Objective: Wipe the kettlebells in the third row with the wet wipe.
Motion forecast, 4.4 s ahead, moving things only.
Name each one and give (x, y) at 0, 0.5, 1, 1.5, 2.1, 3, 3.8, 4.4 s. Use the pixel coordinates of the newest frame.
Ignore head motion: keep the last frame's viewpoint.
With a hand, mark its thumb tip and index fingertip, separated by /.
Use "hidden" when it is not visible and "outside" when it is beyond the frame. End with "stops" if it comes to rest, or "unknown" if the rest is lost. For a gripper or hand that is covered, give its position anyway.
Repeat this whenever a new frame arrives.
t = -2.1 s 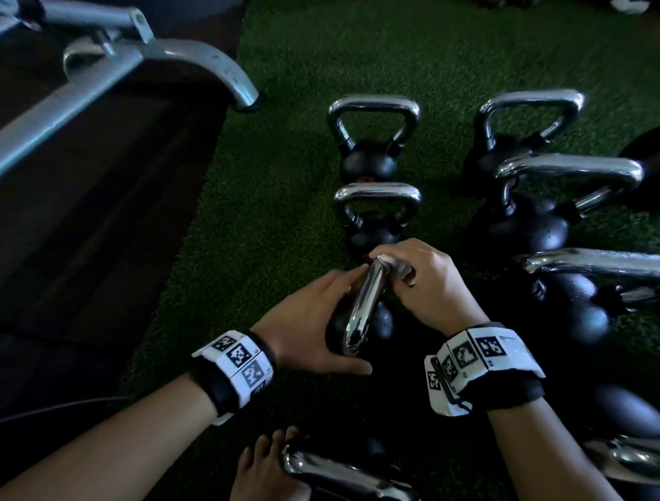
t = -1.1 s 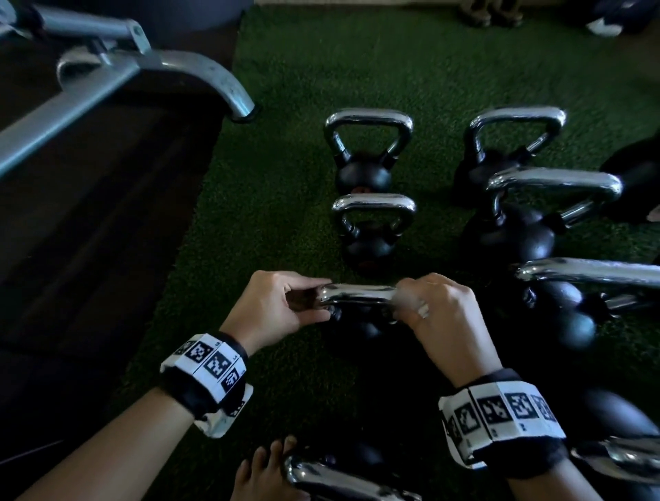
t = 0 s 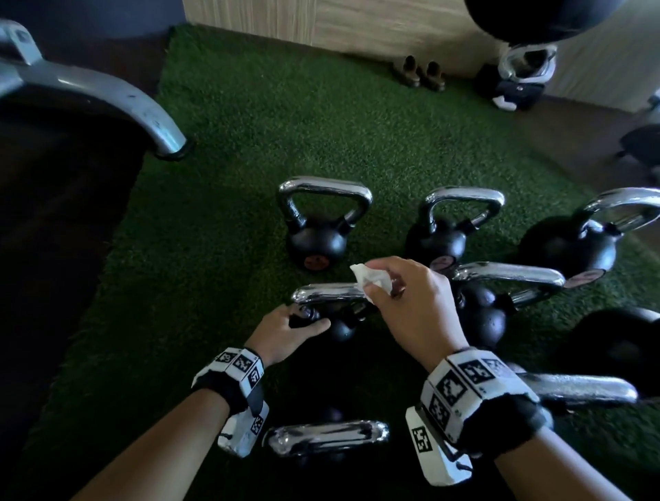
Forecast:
white wet wipe: (372, 278) (346, 286) (382, 296) (370, 325) (342, 252) (344, 288) (287, 311) (298, 287)
black kettlebell with chrome handle: (332, 313) (332, 314) (334, 316) (334, 320) (333, 299) (351, 319) (335, 323) (333, 308)
left hand: (328, 325)/(316, 320) (325, 322)/(320, 321) (324, 321)/(322, 320) (326, 319)/(326, 314) (309, 232)/(326, 235) (336, 303)/(346, 279) (284, 321)/(294, 306) (295, 290)/(300, 285)
right hand: (368, 285)/(366, 268) (348, 288)/(343, 284) (387, 296)/(388, 306) (377, 324)/(364, 323) (346, 263)/(347, 248) (348, 335)/(354, 310) (346, 332)/(356, 321) (344, 349)/(362, 335)

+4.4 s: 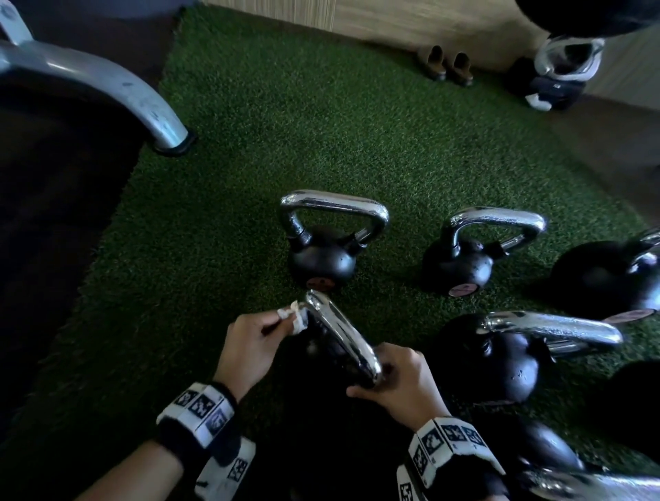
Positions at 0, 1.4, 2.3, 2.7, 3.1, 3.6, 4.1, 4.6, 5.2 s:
white wet wipe: (296, 316) (337, 355) (304, 309) (309, 295) (364, 296) (351, 290) (339, 285) (328, 280) (301, 319)
black kettlebell with chrome handle: (335, 346) (336, 341) (326, 356) (326, 356) (327, 349) (329, 346) (326, 344) (323, 335) (307, 321)
left hand: (293, 320)/(298, 314) (335, 369)/(329, 363) (292, 324)/(276, 316) (303, 303)/(315, 305) (314, 382)/(303, 296) (341, 374)/(323, 302) (340, 384)/(330, 301) (340, 375)/(325, 300) (332, 357)/(325, 343)
right hand: (345, 395)/(367, 380) (324, 357)/(330, 336) (348, 303)/(347, 286) (318, 318)/(319, 288) (372, 300)/(373, 290) (334, 306)/(337, 300) (334, 296)/(333, 288) (341, 289)/(332, 275) (317, 331)/(311, 320)

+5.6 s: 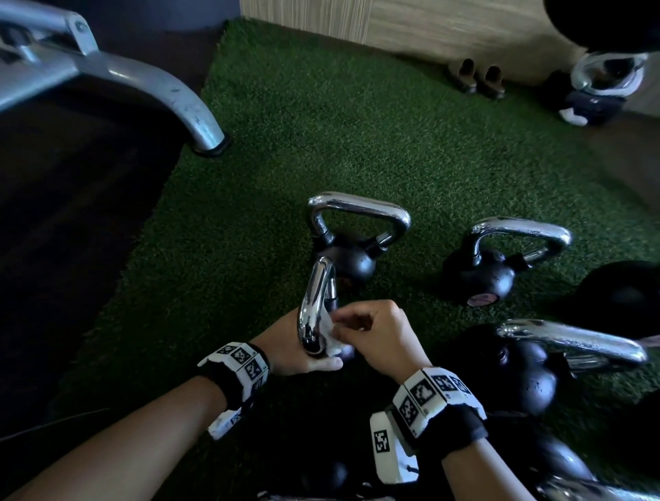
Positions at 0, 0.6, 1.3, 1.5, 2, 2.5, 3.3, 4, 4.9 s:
white wet wipe: (330, 333) (325, 341) (332, 330) (328, 329) (347, 302) (362, 298) (349, 373) (388, 321) (389, 191)
black kettlebell with chrome handle: (323, 318) (315, 317) (328, 332) (326, 334) (337, 339) (341, 340) (338, 330) (345, 339) hidden
left hand: (338, 360)/(336, 347) (337, 363)/(329, 332) (341, 379)/(339, 337) (347, 384)/(331, 350) (340, 384)/(343, 306) (345, 386)/(346, 300) (355, 306)/(366, 300) (310, 335)/(312, 315) (353, 289)/(363, 234)
right hand: (334, 332)/(329, 320) (325, 332)/(311, 332) (334, 334)/(320, 323) (334, 335)/(323, 324) (337, 318)/(350, 309) (356, 310)/(359, 309) (317, 372)/(338, 358) (385, 345)/(376, 322) (383, 201)/(384, 193)

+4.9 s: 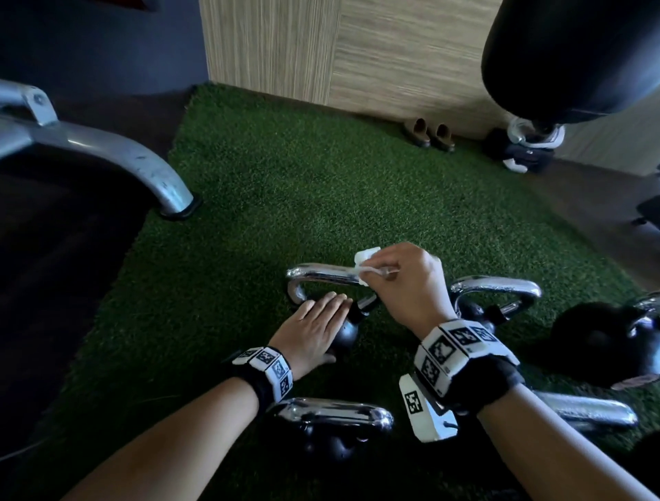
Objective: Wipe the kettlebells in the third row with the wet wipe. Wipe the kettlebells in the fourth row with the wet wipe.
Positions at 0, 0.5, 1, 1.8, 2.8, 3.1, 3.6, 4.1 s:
white wet wipe: (368, 262) (382, 279) (391, 287) (377, 315) (341, 268) (340, 277) (296, 267) (292, 295)
left hand: (337, 358)/(343, 298) (336, 362)/(340, 302) (340, 355)/(344, 300) (325, 348)/(347, 301) (339, 255)/(343, 244) (334, 270)/(341, 266) (288, 267)/(288, 256) (296, 302)/(301, 310)
right hand: (363, 273)/(364, 264) (386, 283)/(381, 269) (386, 296)/(391, 277) (380, 328)/(383, 324) (372, 318)/(380, 306) (349, 319)/(355, 304) (345, 318)/(354, 305) (343, 319)/(355, 303)

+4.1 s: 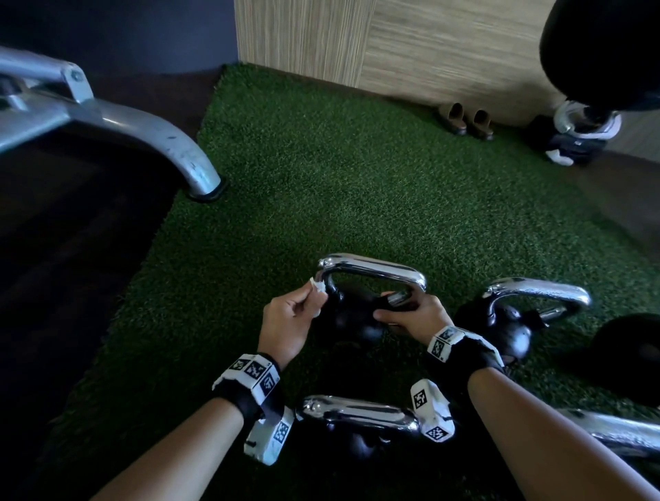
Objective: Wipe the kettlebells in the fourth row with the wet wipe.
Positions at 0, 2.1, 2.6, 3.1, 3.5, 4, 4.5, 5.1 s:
white wet wipe: (318, 286) (366, 251) (359, 313) (350, 332) (334, 267) (373, 250) (392, 263) (377, 264)
left hand: (322, 293)/(326, 302) (361, 255)/(358, 244) (362, 316)/(357, 308) (349, 339)/(346, 333) (333, 264)/(328, 265) (335, 246)/(349, 247) (373, 332)/(338, 277) (359, 337)/(346, 278)
right hand: (370, 314)/(383, 298) (350, 306)/(359, 303) (363, 310)/(363, 304) (359, 309)/(360, 306) (388, 272)/(383, 263) (373, 266)/(373, 240) (382, 268)/(394, 259) (372, 265)/(371, 253)

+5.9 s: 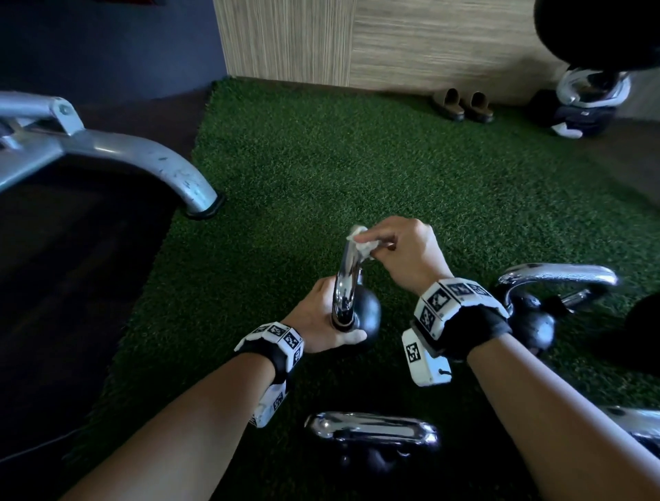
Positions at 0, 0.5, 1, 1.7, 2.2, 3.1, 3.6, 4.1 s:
white wet wipe: (363, 243) (360, 271) (352, 310) (330, 300) (339, 289) (349, 251) (384, 251) (378, 245)
black kettlebell with chrome handle: (354, 293) (353, 291) (350, 291) (354, 299) (353, 301) (354, 297) (356, 301) (354, 308)
left hand: (362, 337)/(349, 275) (367, 333)/(350, 270) (362, 330)/(355, 277) (362, 344)/(357, 289) (362, 347)/(354, 278) (361, 346)/(346, 281) (364, 349)/(346, 283) (366, 327)/(352, 274)
right hand: (374, 251)/(361, 238) (358, 284)/(360, 267) (361, 318)/(348, 302) (355, 313)/(348, 311) (358, 298)/(344, 288) (371, 247)/(372, 249) (382, 256)/(383, 247) (387, 247)/(352, 239)

